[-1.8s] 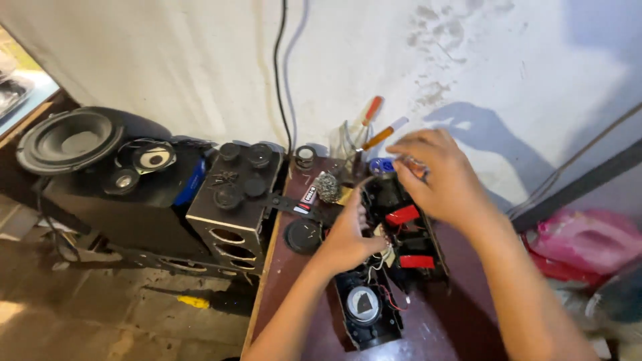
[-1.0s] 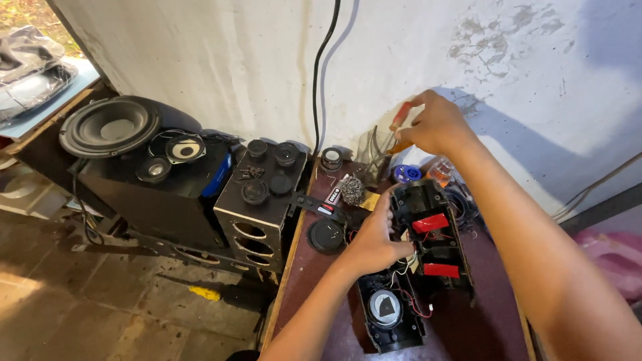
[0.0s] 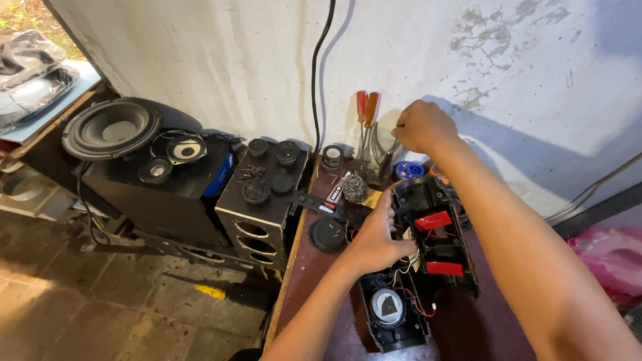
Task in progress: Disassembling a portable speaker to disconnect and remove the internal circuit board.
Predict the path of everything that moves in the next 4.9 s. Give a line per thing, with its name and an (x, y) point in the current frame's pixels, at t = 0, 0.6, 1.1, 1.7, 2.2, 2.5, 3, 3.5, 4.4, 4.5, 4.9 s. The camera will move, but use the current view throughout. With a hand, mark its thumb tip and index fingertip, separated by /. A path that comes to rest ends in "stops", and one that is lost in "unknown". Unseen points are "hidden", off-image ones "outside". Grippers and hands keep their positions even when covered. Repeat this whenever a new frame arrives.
opened black portable speaker housing: (429, 239) (428, 238) (433, 239) (438, 248) (440, 248) (438, 248) (439, 248) (445, 257) (449, 251) (448, 250) (448, 241)
metal pliers: (381, 152) (383, 153) (418, 136) (446, 169) (452, 193) (450, 191) (420, 167) (408, 190) (510, 226) (491, 244) (447, 258)
left hand: (412, 250)/(387, 195) (406, 249)/(390, 192) (402, 250)/(396, 200) (419, 257)/(415, 187) (415, 256)/(408, 190) (408, 255)/(403, 192) (415, 256)/(414, 191) (419, 264)/(418, 192) (425, 254)/(426, 185) (422, 252)/(427, 186) (422, 246)/(423, 188)
right hand: (400, 131)/(399, 134) (397, 133)/(397, 131) (472, 124)/(471, 122) (502, 185)/(502, 190) (477, 199)/(475, 201) (466, 205)/(467, 203) (443, 214)/(451, 160) (427, 210)/(423, 188) (511, 246)/(492, 236) (500, 266)/(491, 264) (468, 277)/(494, 292)

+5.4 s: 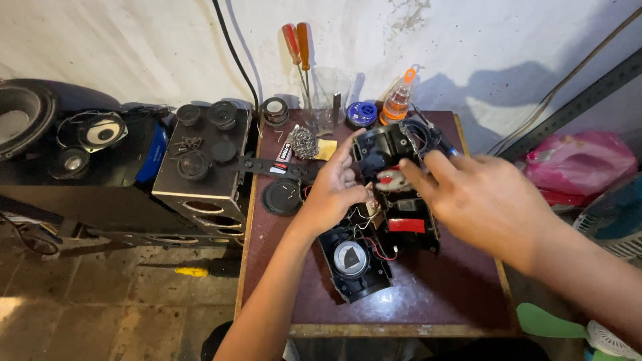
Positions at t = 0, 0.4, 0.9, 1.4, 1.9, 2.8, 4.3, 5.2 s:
opened black portable speaker housing: (397, 199) (395, 186) (395, 183) (393, 185) (395, 187) (397, 195) (393, 177) (397, 182)
metal pliers: (397, 180) (393, 194) (392, 200) (394, 199) (398, 197) (431, 166) (427, 189) (329, 89)
left hand: (370, 196)/(366, 130) (371, 192)/(365, 129) (375, 190)/(361, 129) (377, 185)/(357, 130) (372, 189)/(359, 128) (368, 186)/(357, 125) (378, 190)/(361, 125) (372, 170)/(363, 133)
right hand: (443, 187)/(406, 165) (417, 190)/(395, 174) (419, 195)/(391, 181) (420, 193)/(393, 179) (423, 190)/(398, 178) (461, 177)/(437, 154) (405, 194)/(426, 168) (334, 84)/(343, 80)

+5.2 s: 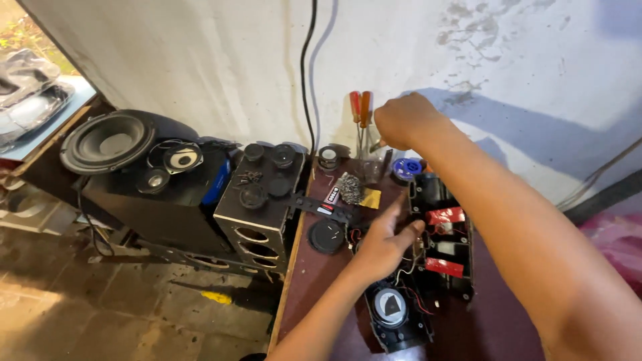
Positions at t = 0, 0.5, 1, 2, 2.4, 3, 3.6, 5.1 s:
flat metal tweezers: (386, 163) (386, 163) (389, 161) (485, 155) (497, 246) (445, 276) (449, 267) (445, 254)
left hand: (419, 222)/(411, 187) (419, 219)/(411, 189) (424, 223)/(410, 192) (418, 221)/(409, 185) (415, 224)/(406, 187) (421, 229)/(408, 189) (421, 233)/(409, 188) (426, 234)/(415, 189)
right hand: (385, 141)/(394, 138) (384, 147)/(386, 144) (392, 148)/(400, 146) (544, 157)/(560, 175) (495, 306)/(484, 265) (472, 301)/(444, 291) (467, 297)/(459, 273) (451, 279)/(457, 258)

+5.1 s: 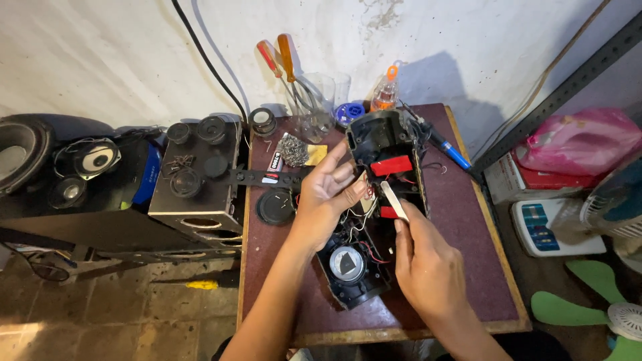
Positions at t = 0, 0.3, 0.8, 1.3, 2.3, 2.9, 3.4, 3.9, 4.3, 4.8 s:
flat metal tweezers: (394, 202) (393, 201) (382, 200) (380, 200) (378, 201) (376, 204) (378, 204) (379, 204) (374, 203) (371, 201)
right hand: (399, 228)/(403, 204) (408, 236)/(400, 203) (392, 222)/(389, 197) (391, 221)/(385, 197) (388, 225)/(382, 201) (387, 226)/(382, 203) (385, 225)/(382, 203) (389, 226)/(383, 202) (386, 226)/(382, 202) (380, 233)/(379, 205)

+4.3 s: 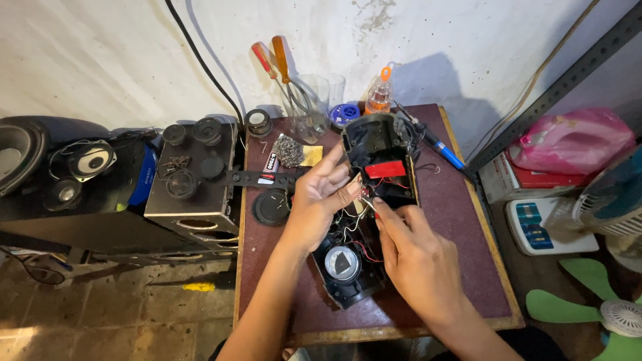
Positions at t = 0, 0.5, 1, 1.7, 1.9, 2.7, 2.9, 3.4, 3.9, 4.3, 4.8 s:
right hand: (380, 225)/(376, 202) (374, 232)/(373, 205) (364, 240)/(366, 207) (370, 236)/(371, 207) (369, 235)/(369, 207) (375, 234)/(371, 206) (381, 232)/(374, 205) (390, 228)/(378, 204) (392, 224)/(379, 199) stops

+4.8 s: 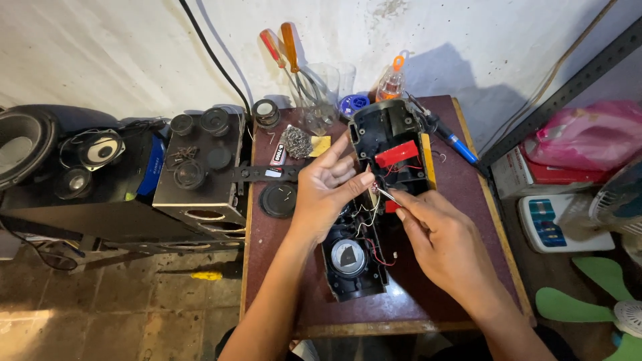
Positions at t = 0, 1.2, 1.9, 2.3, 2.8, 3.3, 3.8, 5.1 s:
opened black portable speaker housing: (396, 170) (394, 172) (395, 172) (390, 180) (390, 175) (370, 194) (363, 194) (363, 196)
flat metal tweezers: (388, 196) (384, 211) (386, 212) (481, 190) (446, 203) hidden hidden hidden
left hand: (371, 181)/(350, 130) (365, 180)/(348, 136) (368, 178)/(352, 132) (361, 178)/(350, 137) (346, 175)/(342, 138) (361, 180)/(359, 168) (357, 176)/(349, 147) (349, 171)/(338, 130)
right hand: (404, 217)/(391, 191) (402, 213)/(393, 179) (399, 217)/(391, 179) (446, 196)/(443, 177) (406, 238)/(409, 221) (380, 256)/(423, 198) (378, 257)/(427, 200) (381, 256)/(432, 198)

